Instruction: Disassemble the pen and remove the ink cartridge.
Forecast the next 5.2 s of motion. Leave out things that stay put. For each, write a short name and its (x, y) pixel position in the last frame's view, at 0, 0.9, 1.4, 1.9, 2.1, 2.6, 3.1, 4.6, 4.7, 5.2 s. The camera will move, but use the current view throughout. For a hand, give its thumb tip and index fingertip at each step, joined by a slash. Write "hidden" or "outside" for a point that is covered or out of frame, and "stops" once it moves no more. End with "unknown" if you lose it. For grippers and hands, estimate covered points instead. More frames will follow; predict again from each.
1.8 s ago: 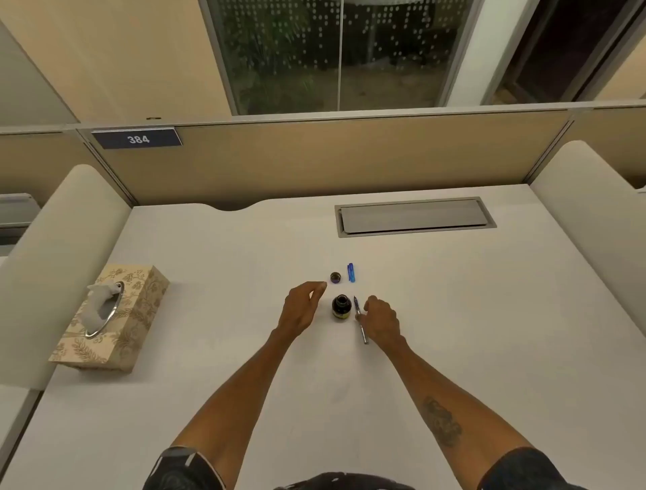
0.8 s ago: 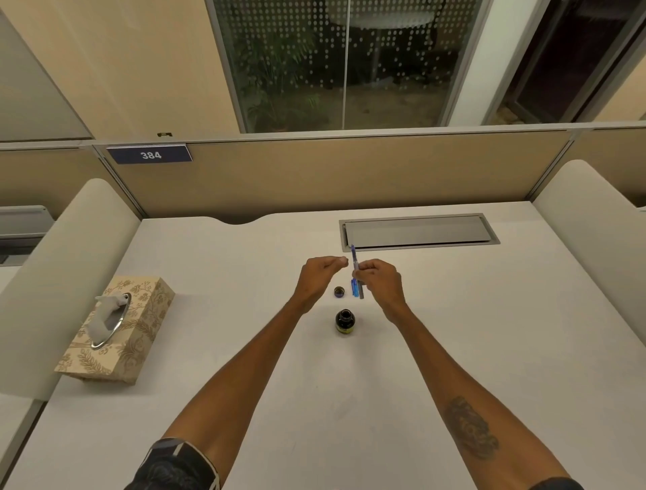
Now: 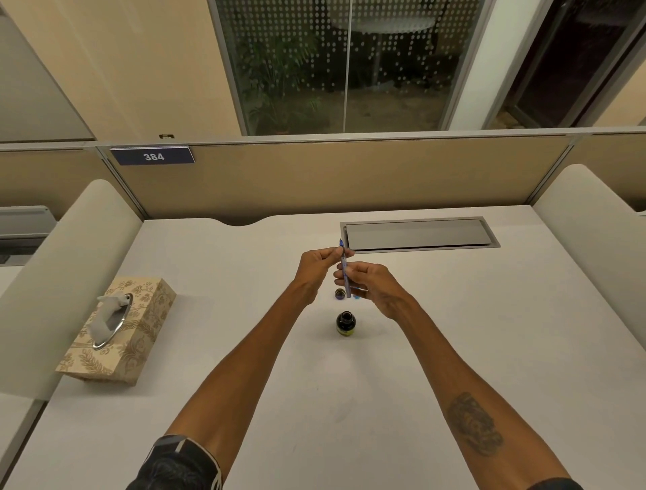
pen nib section with ink cartridge: (343, 253) (343, 248) (341, 249) (343, 246) (343, 246) (341, 246) (338, 244) (351, 254) (352, 254) (369, 258)
silver-blue pen barrel: (347, 281) (355, 276) (353, 278) (353, 275) (354, 275) (355, 273) (354, 274) (384, 283) (386, 283) (395, 285)
left hand: (340, 251)/(350, 255) (343, 248)/(353, 250) (340, 248)/(351, 251) (340, 245)/(348, 247) (339, 245)/(349, 247) (335, 244)/(344, 244) (332, 241)/(342, 241) (339, 251)/(348, 250) (341, 252)/(348, 252) (351, 264)/(350, 259)
right hand: (346, 270)/(339, 270) (355, 261)/(342, 266) (350, 261)/(339, 265) (348, 260)/(339, 265) (351, 259)/(339, 262) (347, 259)/(341, 262) (349, 258)/(339, 263) (367, 269)/(364, 265) (370, 270)/(366, 264) (383, 266)/(378, 262)

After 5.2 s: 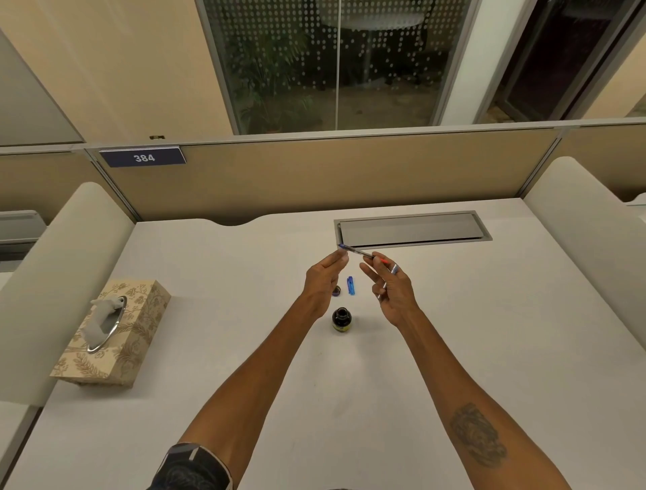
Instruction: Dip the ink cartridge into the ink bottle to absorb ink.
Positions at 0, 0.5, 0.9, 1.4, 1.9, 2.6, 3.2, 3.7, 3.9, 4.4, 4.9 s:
pen nib section with ink cartridge: (362, 254) (363, 288) (360, 297) (355, 301) (352, 303) stops
silver-blue pen barrel: (389, 280) (391, 295) (386, 293) (376, 295) (371, 296) (384, 287) (367, 285) stops
left hand: (345, 260)/(344, 255) (328, 285)/(336, 276) (333, 302)/(342, 295) (346, 310)/(347, 301) stops
right hand: (376, 261)/(372, 257) (374, 284)/(369, 284) (368, 290)/(364, 291) (361, 296)/(358, 297) (356, 299)/(352, 297) (364, 288)/(363, 280) (358, 295)/(354, 292) (356, 294)/(353, 294) (355, 294)/(353, 292) (355, 294)/(355, 294) (350, 298)/(354, 294)

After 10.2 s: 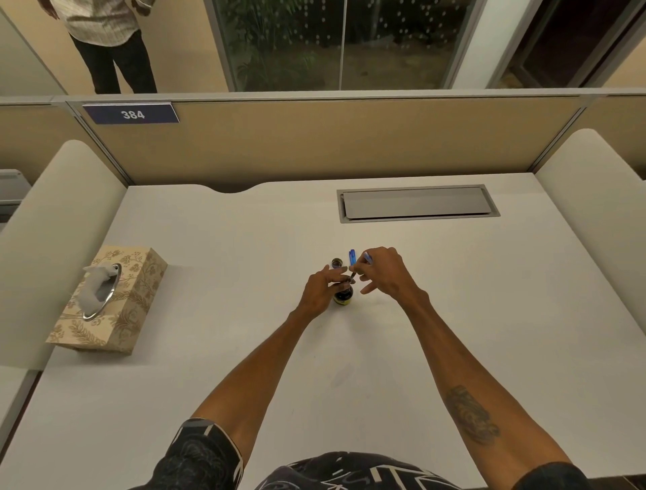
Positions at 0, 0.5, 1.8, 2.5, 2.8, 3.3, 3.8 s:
pen nib section with ink cartridge: (351, 278) (351, 276) (349, 277) (352, 277) (353, 278) (361, 277) (378, 271)
silver-blue pen barrel: (367, 258) (367, 257) (364, 258) (370, 259) (371, 261) (389, 262) (409, 303)
left hand: (349, 284)/(354, 279) (348, 283)/(353, 276) (340, 285)/(343, 272) (334, 282)/(343, 273) (333, 284)/(341, 274) (341, 281)/(335, 270) (319, 268)/(333, 270)
right hand: (355, 268)/(358, 271) (359, 267)/(357, 267) (356, 267)/(355, 267) (359, 266)/(359, 264) (359, 268)/(360, 267) (376, 267)/(375, 267) (394, 284)/(388, 282)

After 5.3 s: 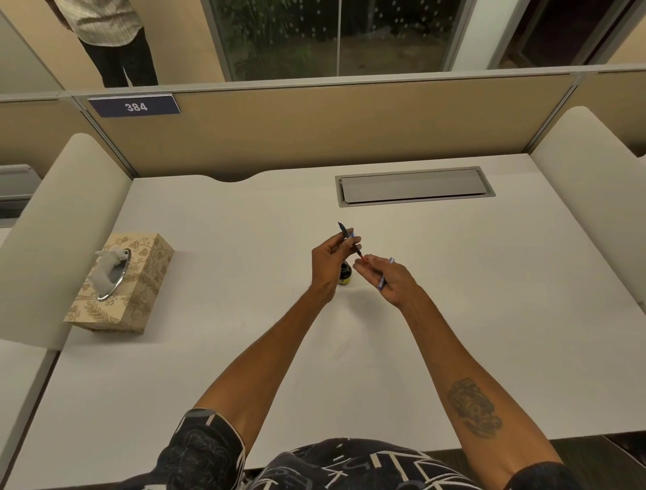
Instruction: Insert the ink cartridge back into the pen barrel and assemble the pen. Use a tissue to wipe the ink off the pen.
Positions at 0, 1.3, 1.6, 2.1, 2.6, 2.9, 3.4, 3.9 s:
pen nib section with ink cartridge: (350, 239) (289, 260) (258, 272) (189, 301) (165, 314) (155, 317) (139, 308) (140, 306)
silver-blue pen barrel: (385, 276) (336, 236) (295, 232) (207, 248) (129, 253) (101, 268) (97, 267) (97, 253)
left hand: (352, 241)/(352, 233) (289, 260)/(291, 254) (255, 271)/(257, 264) (187, 298)/(188, 292) (161, 314)/(161, 307) (149, 316)/(150, 309) (132, 308)/(133, 302) (133, 306)/(132, 300)
right hand: (369, 261)/(364, 262) (314, 235)/(312, 229) (270, 233)/(268, 226) (184, 253)/(181, 252) (118, 270)/(114, 259) (85, 287)/(86, 260) (93, 276)/(98, 271) (91, 271)/(90, 252)

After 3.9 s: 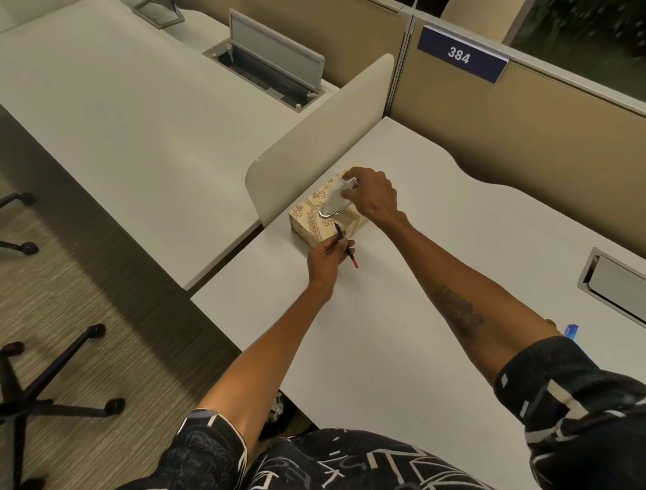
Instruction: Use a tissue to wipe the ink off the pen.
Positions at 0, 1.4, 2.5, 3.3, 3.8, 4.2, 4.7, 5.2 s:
pen nib section with ink cartridge: (346, 245) (346, 239) (358, 243) (490, 282) (566, 320) (621, 362) (641, 370) (643, 363)
silver-blue pen barrel: (354, 182) (369, 180) (456, 172) (586, 254) outside outside outside outside
white tissue: (338, 196) (343, 184) (398, 169) (516, 226) (575, 277) (604, 310) outside (644, 371)
left hand: (344, 243)/(343, 236) (345, 237)/(340, 231) (360, 242)/(358, 234) (496, 283)/(498, 270) (572, 324)/(564, 290) (626, 364)/(635, 344) (645, 366)/outside outside
right hand: (341, 195)/(348, 176) (367, 182)/(363, 178) (448, 163)/(447, 159) (580, 243)/(592, 239) (637, 310)/(639, 309) outside outside outside

